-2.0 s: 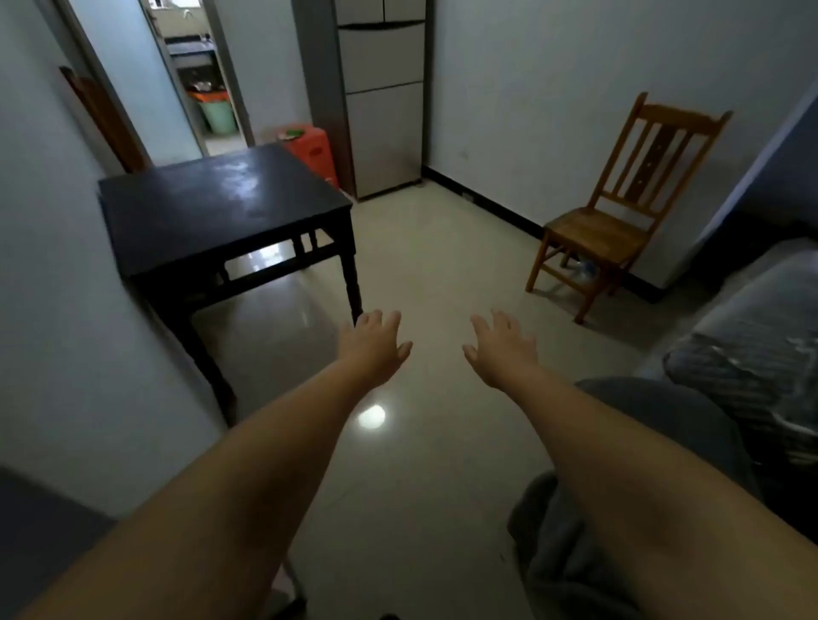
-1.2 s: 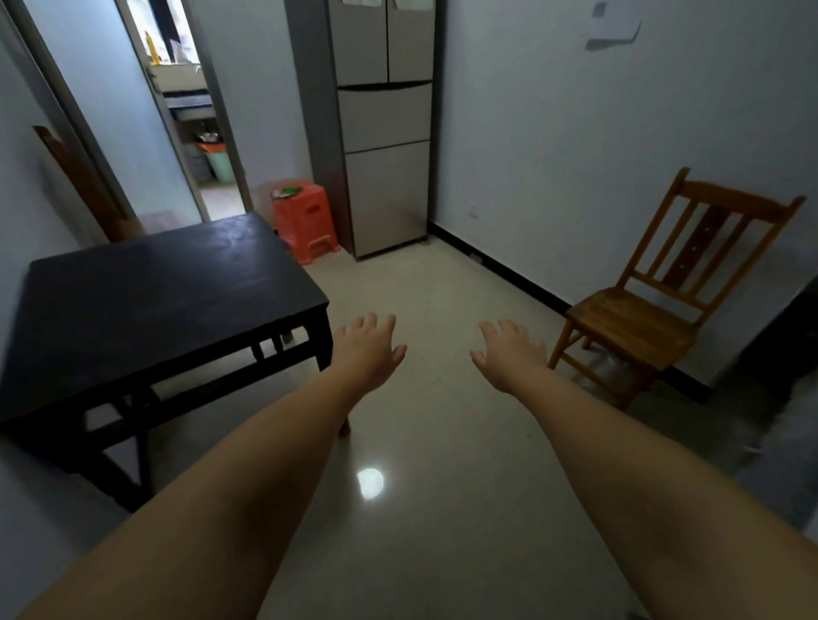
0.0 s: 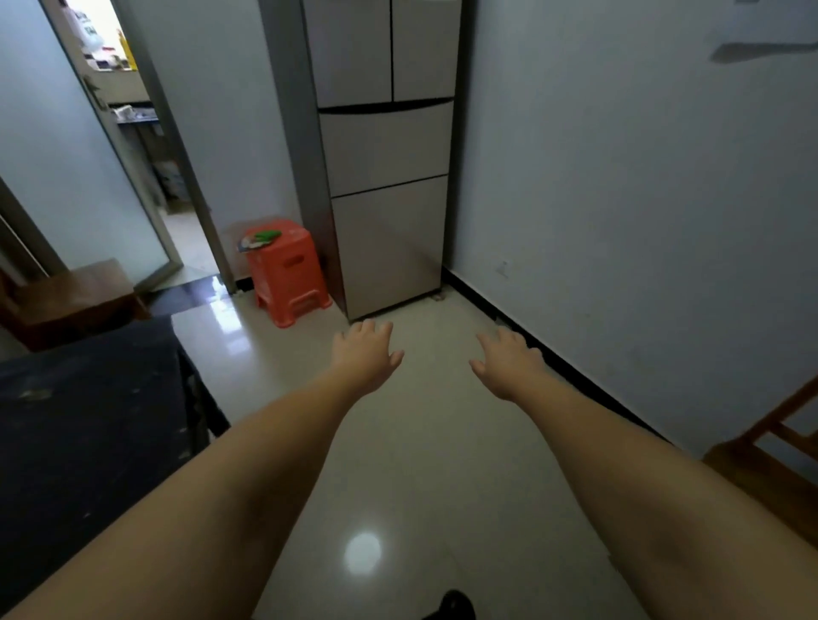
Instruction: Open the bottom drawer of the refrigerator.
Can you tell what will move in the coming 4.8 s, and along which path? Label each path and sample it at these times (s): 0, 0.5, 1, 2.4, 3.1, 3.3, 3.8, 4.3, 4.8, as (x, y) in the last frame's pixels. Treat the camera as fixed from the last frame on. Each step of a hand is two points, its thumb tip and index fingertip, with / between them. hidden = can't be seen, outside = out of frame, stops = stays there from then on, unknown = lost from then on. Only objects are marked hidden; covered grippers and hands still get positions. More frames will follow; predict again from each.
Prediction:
steel refrigerator compartment door with white lining: (387, 148) (387, 148) (387, 148) (390, 150) (403, 153) (410, 166) (462, 174) (485, 176) (490, 173)
left hand: (401, 349)/(386, 324) (393, 253)/(379, 241) (373, 187)/(363, 180) (327, 123)/(318, 127) (355, 130)/(343, 135) (388, 143)/(378, 144) (445, 127)/(449, 108) (489, 121)/(503, 108) (503, 121)/(520, 106)
right hand: (471, 356)/(481, 333) (437, 250)/(441, 235) (400, 184)/(404, 173) (345, 121)/(348, 111) (379, 126)/(370, 117) (408, 127)/(396, 123) (467, 111)/(469, 118) (521, 123)/(522, 110) (538, 122)/(540, 108)

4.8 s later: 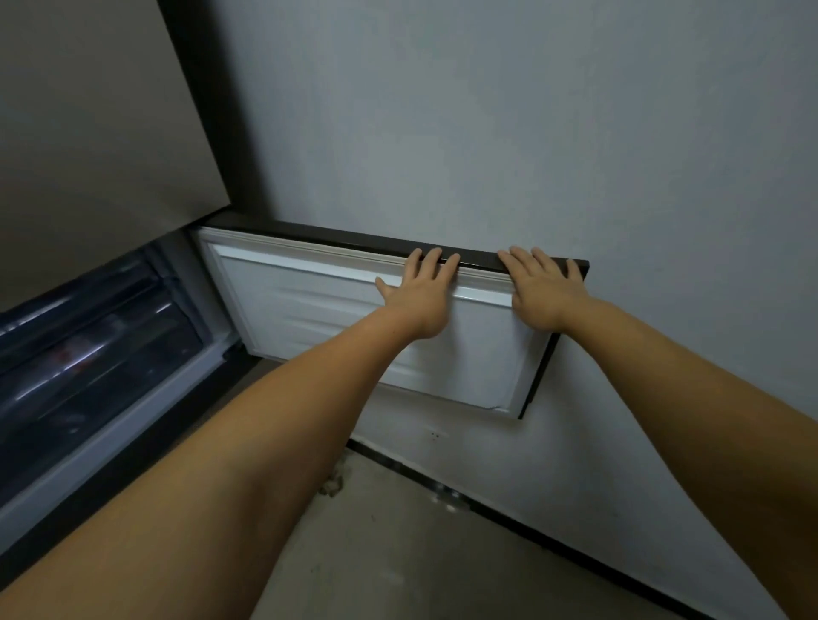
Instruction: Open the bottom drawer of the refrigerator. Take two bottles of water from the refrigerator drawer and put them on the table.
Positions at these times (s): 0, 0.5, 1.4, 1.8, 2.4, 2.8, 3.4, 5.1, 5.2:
steel refrigerator compartment door with white lining: (377, 320) (391, 319) (341, 296) stops
clear plastic refrigerator drawer: (89, 377) (89, 377) (89, 377) (93, 402) (99, 404) (145, 430) (166, 443) (87, 471) (87, 471)
clear water bottle with red and white label: hidden hidden hidden hidden (45, 446) (45, 446) (45, 446) outside outside
clear water bottle with red and white label: hidden hidden hidden hidden (120, 412) (120, 412) (120, 412) hidden (90, 455)
left hand: (426, 302)/(454, 251) (393, 306)/(389, 269) (11, 440)/(19, 425) outside (4, 461)/(1, 441) (72, 507)/(75, 486) (106, 536)/(104, 521) (119, 456)/(122, 444) (117, 454)/(120, 442)
right hand: (519, 292)/(503, 248) (474, 276)/(468, 237) (141, 357)/(141, 365) (127, 325)/(124, 335) (153, 335)/(132, 349) (197, 370)/(190, 373) (231, 382)/(219, 395) unknown

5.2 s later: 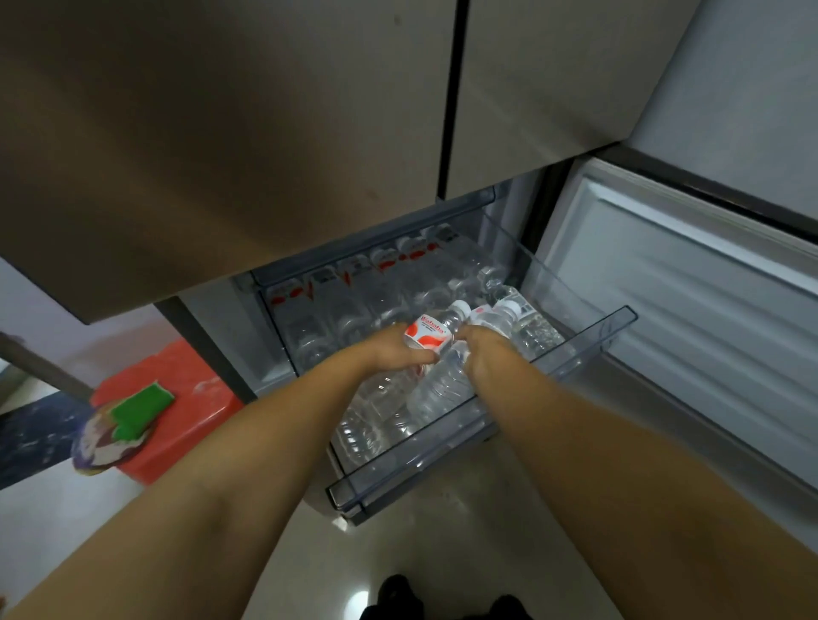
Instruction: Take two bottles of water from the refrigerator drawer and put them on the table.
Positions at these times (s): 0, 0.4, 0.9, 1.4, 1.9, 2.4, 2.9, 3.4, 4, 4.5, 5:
clear water bottle with red and white label: (413, 349) (409, 324) (585, 317) (721, 530) outside outside hidden hidden hidden hidden hidden
clear water bottle with red and white label: (455, 362) (481, 325) (687, 384) outside outside outside hidden hidden hidden hidden hidden
left hand: (439, 358)/(432, 343) (426, 305)/(427, 313) (583, 285)/(588, 312) (714, 515)/(681, 459) outside outside unknown
right hand: (450, 331)/(463, 334) (487, 284)/(478, 301) (668, 331)/(649, 336) (803, 562)/outside outside outside unknown

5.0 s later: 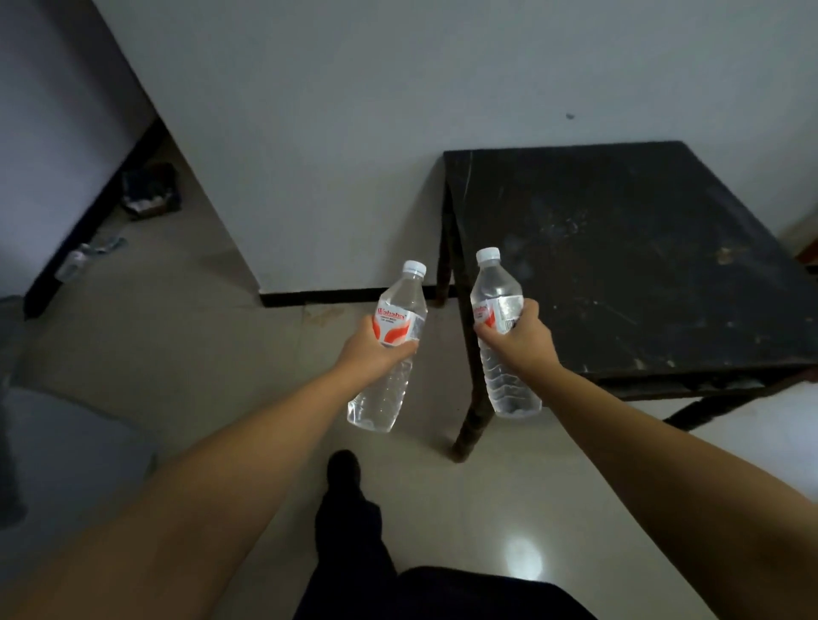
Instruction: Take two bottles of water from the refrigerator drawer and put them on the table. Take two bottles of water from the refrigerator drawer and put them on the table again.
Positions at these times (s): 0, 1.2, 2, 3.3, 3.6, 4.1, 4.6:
clear water bottle with red and white label: (390, 348) (486, 149) (632, 127) (654, 119) stops
clear water bottle with red and white label: (504, 335) (563, 185) (661, 155) (681, 154) stops
left hand: (418, 340)/(393, 322) (500, 142)/(492, 135) (633, 127)/(636, 116) (627, 130)/(624, 121) (615, 128)/(614, 124) (504, 134)/(504, 126) (373, 150)/(367, 142)
right hand: (477, 320)/(508, 306) (546, 150)/(574, 154) (646, 125)/(683, 125) (650, 149)/(695, 151) (645, 137)/(665, 139) (546, 152)/(556, 152) (429, 161)/(433, 161)

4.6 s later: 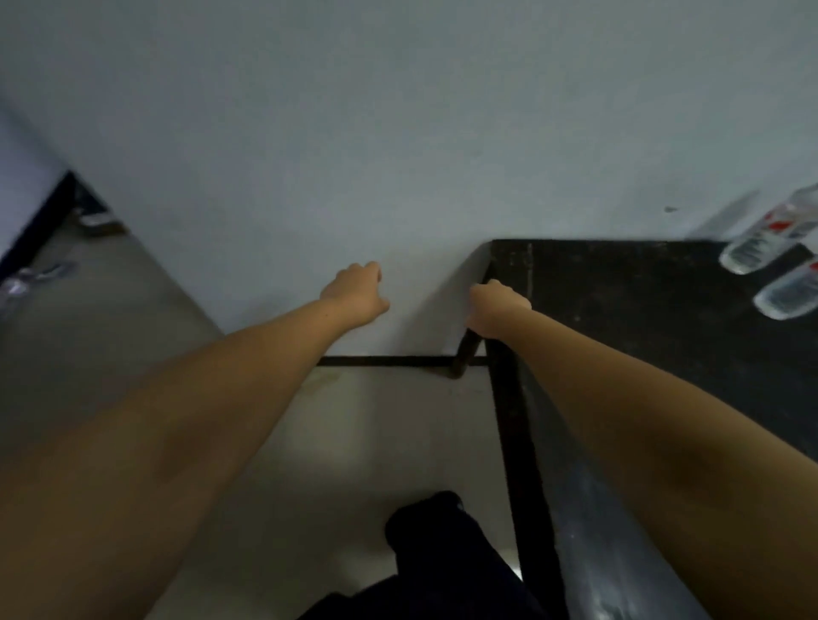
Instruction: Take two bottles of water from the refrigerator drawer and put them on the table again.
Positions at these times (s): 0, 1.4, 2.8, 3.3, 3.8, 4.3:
right hand: (474, 317)/(476, 306) outside unknown

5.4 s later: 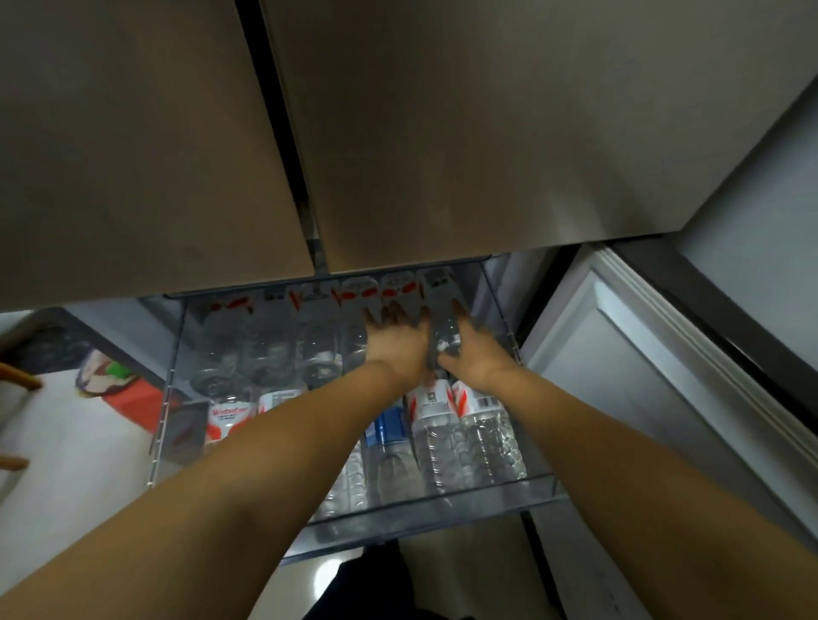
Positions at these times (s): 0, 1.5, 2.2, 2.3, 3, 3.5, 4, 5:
clear water bottle with red and white label: (404, 300) (416, 370) (422, 375) (424, 390) (505, 599) outside hidden hidden
clear water bottle with red and white label: (445, 300) (466, 364) (505, 374) (508, 390) outside outside hidden hidden
left hand: (434, 372)/(425, 306) (446, 369)/(411, 380) (429, 377)/(464, 393) (442, 397)/(470, 412) outside outside unknown
right hand: (431, 354)/(449, 303) (437, 348)/(480, 333) (495, 335)/(467, 356) (498, 363)/(466, 374) outside outside unknown

